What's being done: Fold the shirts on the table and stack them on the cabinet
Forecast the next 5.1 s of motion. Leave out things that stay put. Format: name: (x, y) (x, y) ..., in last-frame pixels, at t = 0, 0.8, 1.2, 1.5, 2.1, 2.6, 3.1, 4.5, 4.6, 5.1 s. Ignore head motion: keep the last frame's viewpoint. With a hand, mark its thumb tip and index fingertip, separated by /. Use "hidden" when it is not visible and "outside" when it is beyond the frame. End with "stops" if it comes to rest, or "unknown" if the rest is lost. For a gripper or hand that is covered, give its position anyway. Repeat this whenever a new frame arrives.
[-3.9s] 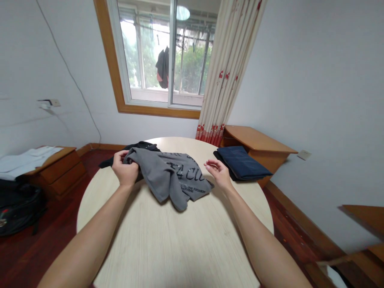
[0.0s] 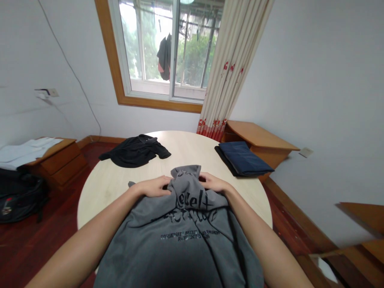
gray printed T-shirt: (183, 228) (179, 214) (179, 216) (179, 216) (179, 215) (181, 214) (184, 180) (186, 180) (186, 179) (186, 204)
left hand: (173, 193)/(177, 189) (144, 159)/(150, 150) (156, 164)/(155, 167) (156, 185)/(158, 175) (150, 157)/(153, 157) (128, 137)/(131, 135) (153, 117)/(149, 111) (130, 202)/(130, 193) (128, 205)/(131, 199) (101, 248)/(107, 232)
right hand: (193, 186)/(189, 182) (236, 154)/(240, 159) (237, 153)/(242, 160) (238, 152)/(242, 159) (242, 152)/(248, 160) (254, 149)/(257, 157) (224, 130)/(227, 127) (246, 200)/(241, 193) (249, 204)/(240, 198) (271, 240)/(257, 231)

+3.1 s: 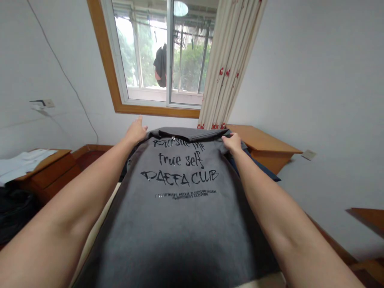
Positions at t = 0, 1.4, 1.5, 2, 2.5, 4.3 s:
gray printed T-shirt: (182, 196) (184, 196) (184, 195) (184, 225) (182, 222) (182, 221)
left hand: (147, 127)/(142, 120) (119, 227)/(121, 214) (116, 230)/(122, 221) outside/(88, 271) (174, 193)/(172, 181) (143, 150)/(141, 152)
right hand: (223, 137)/(226, 134) (252, 216)/(245, 206) (256, 221)/(246, 213) (287, 272)/(268, 257) (181, 189)/(181, 178) (192, 173)/(192, 168)

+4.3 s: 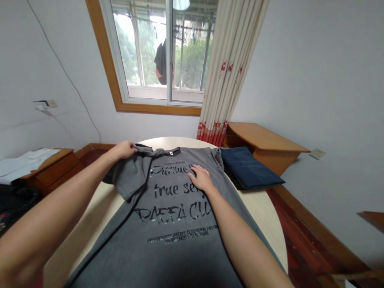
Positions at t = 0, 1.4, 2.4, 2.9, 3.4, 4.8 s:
left hand: (139, 150)/(137, 152) (156, 191)/(155, 178) (145, 199)/(141, 202) (160, 147)/(157, 147) (160, 156)/(161, 153) (179, 154)/(175, 148)
right hand: (189, 174)/(190, 168) (193, 178)/(194, 172) (196, 182)/(197, 178) (194, 180)/(195, 177) stops

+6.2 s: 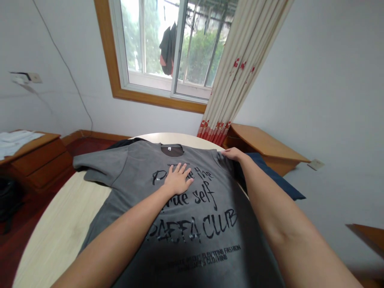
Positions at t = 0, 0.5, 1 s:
right hand: (219, 154)/(223, 154) (252, 156)/(250, 153) (246, 157)/(246, 153)

